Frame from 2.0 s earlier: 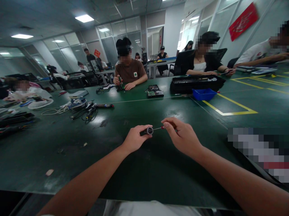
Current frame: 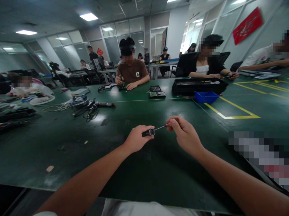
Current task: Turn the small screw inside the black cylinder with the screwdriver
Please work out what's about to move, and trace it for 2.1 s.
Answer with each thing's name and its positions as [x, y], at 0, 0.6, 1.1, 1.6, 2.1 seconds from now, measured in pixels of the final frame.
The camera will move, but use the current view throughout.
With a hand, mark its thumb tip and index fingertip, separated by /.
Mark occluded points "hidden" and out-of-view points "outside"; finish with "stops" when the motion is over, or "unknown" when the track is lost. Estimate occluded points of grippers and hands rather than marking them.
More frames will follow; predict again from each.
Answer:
black cylinder with silver rim: [148, 133] [147, 131] [148, 133] [144, 126] [152, 142]
small round cylinder insert: [152, 132] [152, 130] [153, 132] [160, 144] [161, 143]
left hand: [153, 137]/[155, 128] [152, 136]/[154, 127] [154, 137]/[155, 127] [150, 129]/[149, 122] [159, 145]/[159, 141]

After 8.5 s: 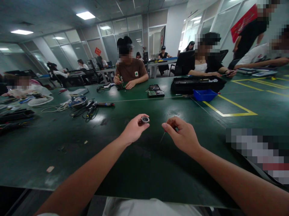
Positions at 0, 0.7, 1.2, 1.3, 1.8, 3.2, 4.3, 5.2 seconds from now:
small red-handled screwdriver: [166, 130] [165, 125] [165, 124] [165, 124] [164, 125] [166, 122] [164, 127] [164, 127]
black cylinder with silver rim: [143, 121] [147, 130] stops
small round cylinder insert: [145, 119] [151, 129] stops
left hand: [148, 126]/[149, 118] [152, 134]/[155, 126] stops
right hand: [163, 124]/[167, 128] [166, 122]/[167, 123] [166, 119]/[171, 126] [167, 118]/[172, 126] [164, 126]/[163, 124] [170, 117]/[168, 119] [165, 123]/[161, 122] [166, 123]/[164, 120]

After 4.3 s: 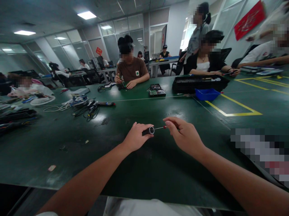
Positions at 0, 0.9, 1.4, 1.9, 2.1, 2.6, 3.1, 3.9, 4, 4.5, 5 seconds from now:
small red-handled screwdriver: [166, 127] [166, 127] [170, 122] [165, 125] [165, 124] [167, 123] [168, 124] [171, 121] stops
black cylinder with silver rim: [148, 131] [147, 130] [148, 130] [147, 130] [147, 130] [147, 129] [147, 129] [143, 124] [146, 126] hidden hidden
small round cylinder insert: [152, 130] [151, 129] [151, 129] [151, 129] [151, 128] [151, 129] [151, 129] [160, 134] [160, 134] hidden hidden
left hand: [153, 135]/[154, 127] [153, 135]/[154, 126] [151, 134]/[153, 125] [152, 134]/[154, 125] [152, 134]/[153, 124] [151, 134]/[153, 125] [152, 134]/[153, 125] [149, 128]/[150, 121] [154, 130]/[152, 125] [162, 138]/[161, 134] [137, 121]/[138, 122]
right hand: [167, 122]/[163, 121] [167, 123]/[166, 120] [175, 114]/[172, 118] [167, 122]/[165, 123] [168, 121]/[166, 122] [171, 119]/[169, 120] [170, 120]/[169, 122] [175, 119]/[174, 118] stops

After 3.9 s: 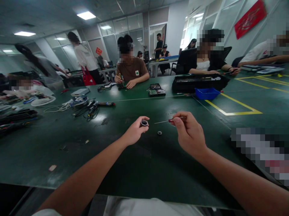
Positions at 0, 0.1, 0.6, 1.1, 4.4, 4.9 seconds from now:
black cylinder with silver rim: [143, 124] [145, 126] hidden hidden [34, 141] hidden
left hand: [149, 127]/[149, 121] [153, 129]/[152, 125] [162, 137]/[161, 134] [137, 121]/[138, 121] [34, 141]/[34, 136] unknown
right hand: [175, 118]/[173, 117] [175, 118]/[174, 117] [175, 119]/[173, 117] [174, 119]/[172, 118] [169, 121]/[166, 120] [169, 121]/[166, 120]

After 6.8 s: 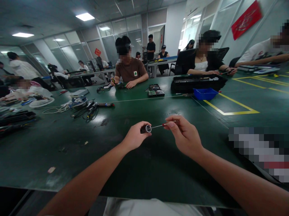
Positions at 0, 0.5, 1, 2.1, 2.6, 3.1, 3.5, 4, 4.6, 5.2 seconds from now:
small red-handled screwdriver: [164, 125] [162, 125] [164, 124] [165, 127] [167, 122] [164, 125] [166, 124] [166, 124] [168, 122] [168, 116]
small round cylinder insert: [149, 128] [148, 128] [148, 128] [150, 130] [150, 128] [149, 128] [150, 129] [150, 129] [155, 132] [155, 132]
left hand: [151, 135]/[151, 127] [151, 134]/[152, 123] [151, 133]/[152, 125] [152, 136]/[154, 127] [151, 133]/[152, 124] [152, 134]/[153, 125] [151, 134]/[152, 125] [151, 135]/[152, 125] [148, 128]/[147, 122] [155, 132]/[153, 130]
right hand: [168, 122]/[165, 120] [164, 123]/[164, 122] [165, 119]/[167, 124] [167, 123]/[163, 120] [171, 115]/[169, 120] [166, 122]/[165, 124] [168, 119]/[167, 122] [169, 120]/[168, 123] [170, 118]/[169, 121] [170, 118]/[170, 115]

